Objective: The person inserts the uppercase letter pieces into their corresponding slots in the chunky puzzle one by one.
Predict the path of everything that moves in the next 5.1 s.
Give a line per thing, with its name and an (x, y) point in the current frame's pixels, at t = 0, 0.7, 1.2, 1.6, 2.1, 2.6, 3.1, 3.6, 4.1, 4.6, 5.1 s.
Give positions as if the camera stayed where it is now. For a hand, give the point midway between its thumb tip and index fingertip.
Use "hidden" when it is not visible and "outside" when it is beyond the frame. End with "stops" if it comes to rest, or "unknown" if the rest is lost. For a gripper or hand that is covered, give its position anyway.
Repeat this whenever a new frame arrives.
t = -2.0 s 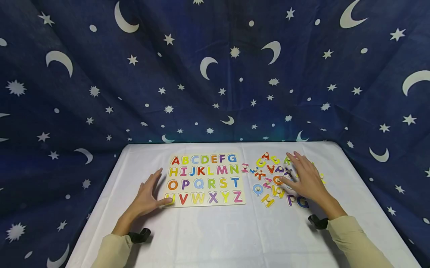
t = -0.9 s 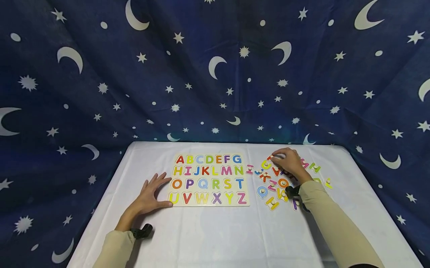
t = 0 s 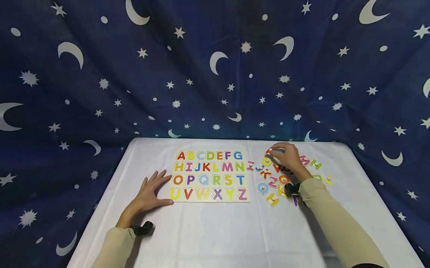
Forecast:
red letter A piece: (269, 151) (230, 145) (194, 150) (182, 155) stops
right hand: (272, 151) (233, 145) (196, 149) (184, 154) (180, 156) (181, 156) (181, 155) (206, 142) (254, 140) (281, 152) (284, 158)

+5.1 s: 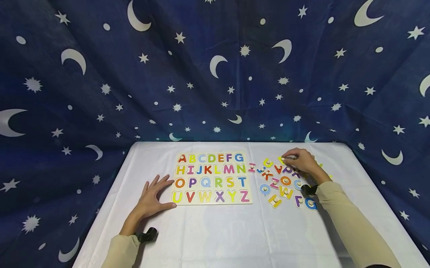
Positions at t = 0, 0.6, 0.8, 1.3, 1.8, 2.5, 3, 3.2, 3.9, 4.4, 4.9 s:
yellow letter B piece: (282, 160) (280, 159) (276, 152) (247, 141) (214, 146) (191, 158) stops
right hand: (285, 159) (284, 157) (280, 152) (250, 142) (216, 146) (193, 157) (192, 158) (192, 158) (220, 152) (274, 158) (301, 172)

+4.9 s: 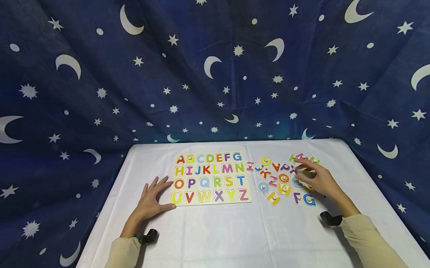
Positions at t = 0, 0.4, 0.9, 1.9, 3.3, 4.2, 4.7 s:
light blue letter C piece: (296, 182) (296, 182) (296, 180) (283, 165) (201, 157) stops
right hand: (298, 169) (298, 178) (300, 181) (285, 165) (202, 156) (200, 159) (202, 154)

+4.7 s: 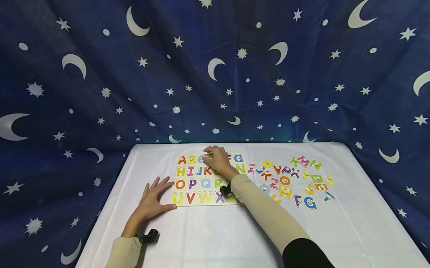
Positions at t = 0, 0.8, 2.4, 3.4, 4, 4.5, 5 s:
green letter D piece: (317, 179) (317, 179) (317, 177) (283, 151) (234, 146) (211, 157) (211, 158)
right hand: (204, 155) (251, 154) (323, 180) (288, 150) (237, 147) (213, 156) (211, 158)

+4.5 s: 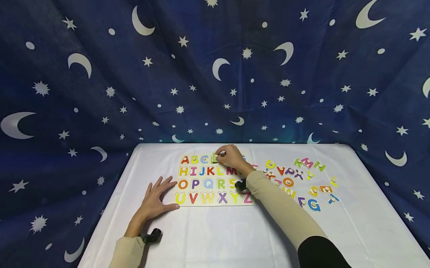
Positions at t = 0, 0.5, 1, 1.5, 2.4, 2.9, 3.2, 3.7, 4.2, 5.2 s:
orange letter E piece: (325, 189) (325, 189) (325, 189) (325, 189) (325, 189) (325, 189) (326, 189) (325, 189) (324, 182) (286, 155)
right hand: (217, 157) (214, 159) (215, 159) (217, 157) (302, 166) (328, 186) (331, 190) (333, 191) (331, 184) (291, 156)

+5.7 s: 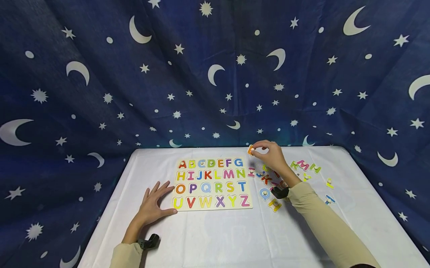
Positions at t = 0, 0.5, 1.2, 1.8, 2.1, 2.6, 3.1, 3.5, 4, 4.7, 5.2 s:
orange letter E piece: (251, 150) (226, 156) (220, 162) stops
right hand: (254, 150) (227, 155) (220, 163) (220, 163) (220, 162) (231, 156) (247, 157) (257, 161) (265, 166) (277, 170) (289, 169)

